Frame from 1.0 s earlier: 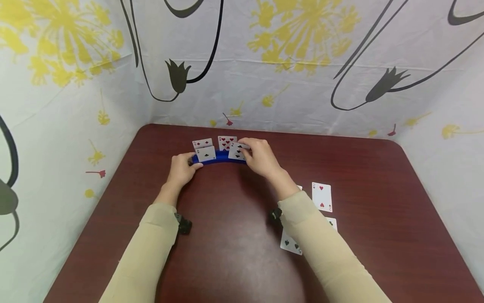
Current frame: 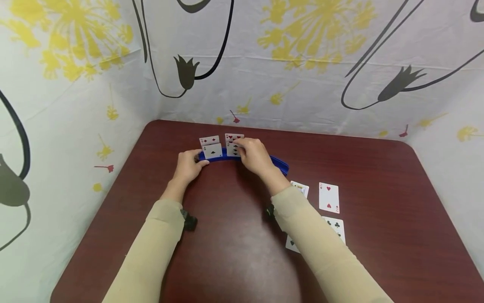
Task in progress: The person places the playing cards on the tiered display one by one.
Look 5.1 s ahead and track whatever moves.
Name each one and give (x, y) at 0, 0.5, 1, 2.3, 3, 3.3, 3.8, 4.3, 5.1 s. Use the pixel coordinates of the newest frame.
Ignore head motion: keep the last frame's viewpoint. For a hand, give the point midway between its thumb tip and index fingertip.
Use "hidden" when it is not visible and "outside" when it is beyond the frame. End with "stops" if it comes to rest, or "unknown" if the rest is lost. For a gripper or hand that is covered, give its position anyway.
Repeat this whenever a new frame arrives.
right hand: (239, 145) (239, 145) (240, 146) (278, 154) (298, 164) (303, 166) (314, 172) (327, 187) (332, 195)

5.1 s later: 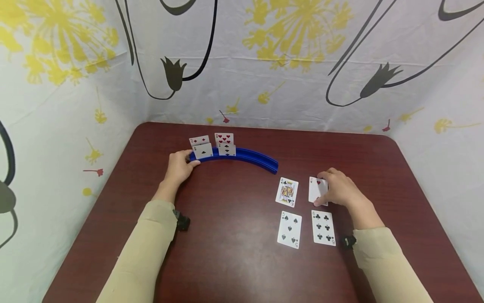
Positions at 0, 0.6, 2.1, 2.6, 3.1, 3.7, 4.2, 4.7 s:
two of hearts card: (318, 191) (318, 190) (298, 155) (285, 152) (273, 150) (258, 144) (252, 143) (251, 144)
right hand: (320, 190) (321, 188) (303, 149) (290, 146) (278, 144) (263, 139) (256, 138) (254, 139)

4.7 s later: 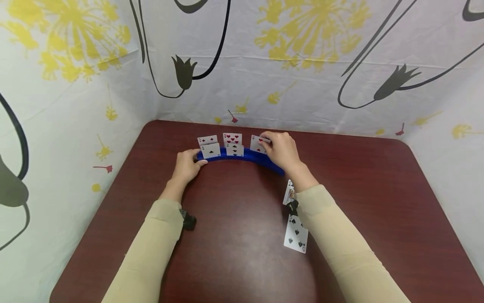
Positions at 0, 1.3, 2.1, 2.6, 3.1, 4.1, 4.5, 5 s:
six of clubs card: (337, 238) (337, 238) (337, 238) (337, 238) (337, 238) (337, 238) (344, 238) (343, 226)
right hand: (263, 140) (288, 147) (306, 162) (316, 173) (324, 182) (334, 222) (337, 229) (337, 221)

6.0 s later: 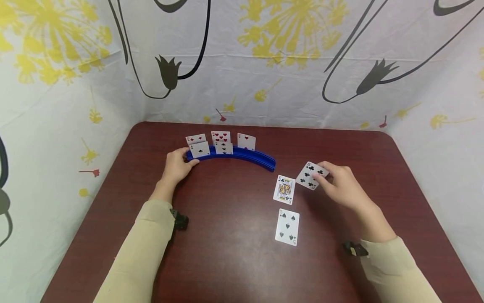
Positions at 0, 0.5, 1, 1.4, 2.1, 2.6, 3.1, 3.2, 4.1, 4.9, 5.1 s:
six of clubs card: (312, 176) (301, 165) (289, 158) (279, 154) (265, 152) (255, 151) (248, 149) stops
right hand: (317, 174) (306, 164) (294, 156) (284, 152) (270, 148) (259, 147) (253, 146) (252, 146) (248, 150) (264, 150) (269, 151)

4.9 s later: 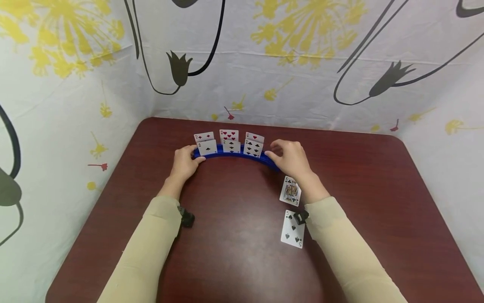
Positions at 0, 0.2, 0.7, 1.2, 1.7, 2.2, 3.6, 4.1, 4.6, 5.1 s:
king of spades card: (291, 191) (291, 191) (291, 191) (291, 191) (291, 191) (292, 191) (297, 166) (296, 159) (291, 152) (283, 148)
right hand: (272, 150) (278, 151) (290, 153) (296, 161) (295, 171) (294, 187) (302, 164) (300, 155) (296, 148) (288, 143)

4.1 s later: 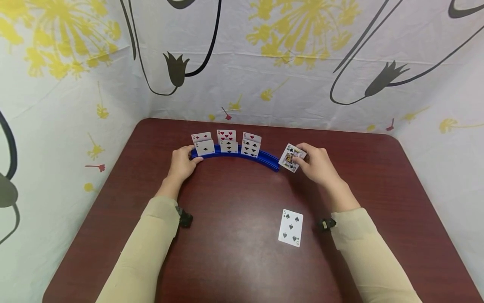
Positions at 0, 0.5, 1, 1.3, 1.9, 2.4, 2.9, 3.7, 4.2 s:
king of spades card: (292, 158) (287, 152) (279, 148) (276, 147) stops
right hand: (297, 155) (292, 147) (285, 143) (281, 142) (277, 145) (285, 149) (294, 161) (299, 180) (299, 189)

